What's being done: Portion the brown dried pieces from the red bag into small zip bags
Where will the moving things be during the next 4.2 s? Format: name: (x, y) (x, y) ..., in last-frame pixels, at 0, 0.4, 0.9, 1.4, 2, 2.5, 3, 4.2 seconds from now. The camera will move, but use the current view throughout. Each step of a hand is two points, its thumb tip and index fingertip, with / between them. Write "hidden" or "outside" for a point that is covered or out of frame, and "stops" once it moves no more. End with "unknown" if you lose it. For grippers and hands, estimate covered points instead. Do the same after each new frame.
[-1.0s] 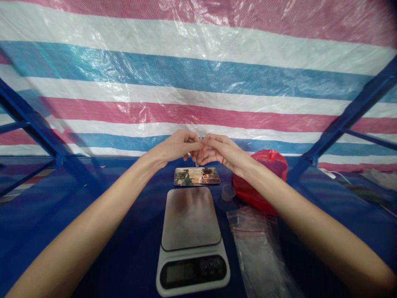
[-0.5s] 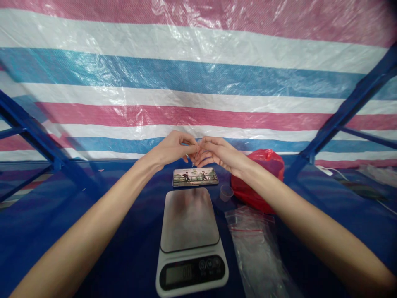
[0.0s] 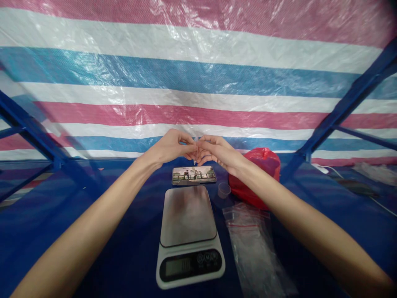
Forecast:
left hand: (202, 149)/(200, 153) (201, 149)/(199, 152) (199, 152)/(199, 154) (197, 155)/(198, 158) (197, 152)/(193, 156) (190, 155)/(182, 159) (192, 141)/(190, 150) (192, 146)/(190, 149)
right hand: (193, 143)/(196, 147) (192, 142)/(193, 148) (196, 152)/(198, 152) (192, 141)/(192, 155) (191, 147)/(195, 152) (202, 155)/(206, 156) (200, 137)/(197, 140) (194, 136)/(200, 148)

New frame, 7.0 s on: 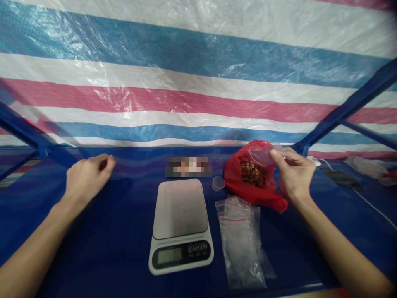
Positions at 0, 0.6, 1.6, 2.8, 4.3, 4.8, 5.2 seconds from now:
small clear zip bag: (265, 155) (275, 156) (269, 159) (232, 228) (232, 232) stops
left hand: (113, 158)/(109, 168) (115, 159)/(111, 168) (116, 160)/(113, 169) (122, 162)/(121, 170) (125, 184)/(115, 194) (127, 183)/(113, 189) (134, 169)/(137, 171)
right hand: (270, 152)/(271, 153) (284, 149)/(282, 152) (273, 158)/(272, 158) (229, 264)/(216, 231) (228, 196)/(235, 210) (227, 200)/(236, 206) (213, 199)/(206, 204)

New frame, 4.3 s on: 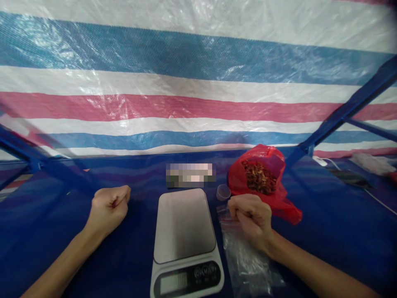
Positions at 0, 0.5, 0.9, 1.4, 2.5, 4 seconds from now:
left hand: (121, 199)/(110, 211) (123, 197)/(108, 205) (131, 181)/(134, 183) (125, 178)/(130, 181) (135, 182)/(141, 183) (132, 181)/(131, 155)
right hand: (235, 207)/(244, 225) (234, 211)/(245, 219) (219, 211)/(211, 218) (219, 208)/(215, 220) (217, 210)/(208, 214) (238, 229)/(247, 214)

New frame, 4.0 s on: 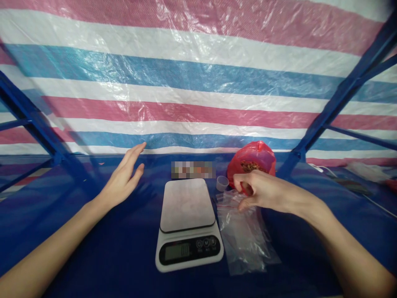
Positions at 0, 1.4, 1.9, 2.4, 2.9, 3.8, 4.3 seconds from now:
small clear zip bag: (242, 230) (232, 212) (226, 203) (221, 194) (203, 218) (196, 218) (195, 221)
left hand: (145, 165)/(147, 144) (152, 170)/(156, 149) (148, 169)/(156, 149) (152, 177)/(165, 161) (198, 231)/(206, 216) (189, 214)/(189, 222) (182, 220)/(200, 206)
right hand: (237, 212)/(244, 198) (220, 195)/(220, 202) (219, 188)/(210, 182) (224, 181)/(218, 181) (212, 231)/(198, 232) (213, 214)/(204, 217) (211, 228)/(202, 229)

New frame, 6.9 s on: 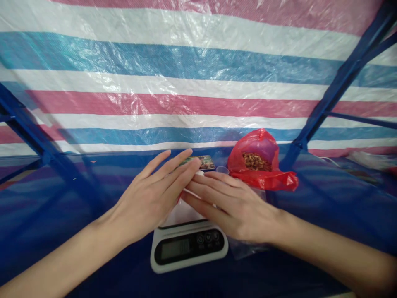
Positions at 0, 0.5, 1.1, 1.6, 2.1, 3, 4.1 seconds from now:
small clear zip bag: (185, 195) (187, 126) (191, 137) (157, 167) (154, 170) (165, 150) (144, 176)
pinch of brown dried pieces: hidden hidden hidden hidden (251, 156) (246, 141) (226, 160)
left hand: (174, 183)/(199, 164) (189, 128)/(202, 118) (191, 136)/(193, 136) (163, 164)/(164, 158) (161, 163)/(160, 163) (176, 150)/(174, 153) (153, 175)/(151, 169)
right hand: (202, 207)/(181, 195) (199, 125)/(192, 131) (216, 136)/(201, 143) (249, 159)/(246, 158) (245, 157)/(240, 159) (238, 145)/(237, 142) (225, 170)/(220, 173)

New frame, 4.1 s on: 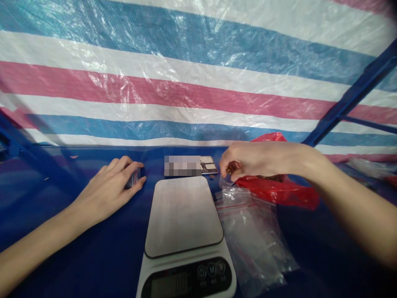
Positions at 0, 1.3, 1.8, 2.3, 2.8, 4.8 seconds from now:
pinch of brown dried pieces: (233, 167) (227, 183) stops
right hand: (231, 178)/(224, 182) (232, 177)/(234, 175) (214, 176)/(220, 180) (216, 175)/(219, 182) (211, 175)/(214, 180) unknown

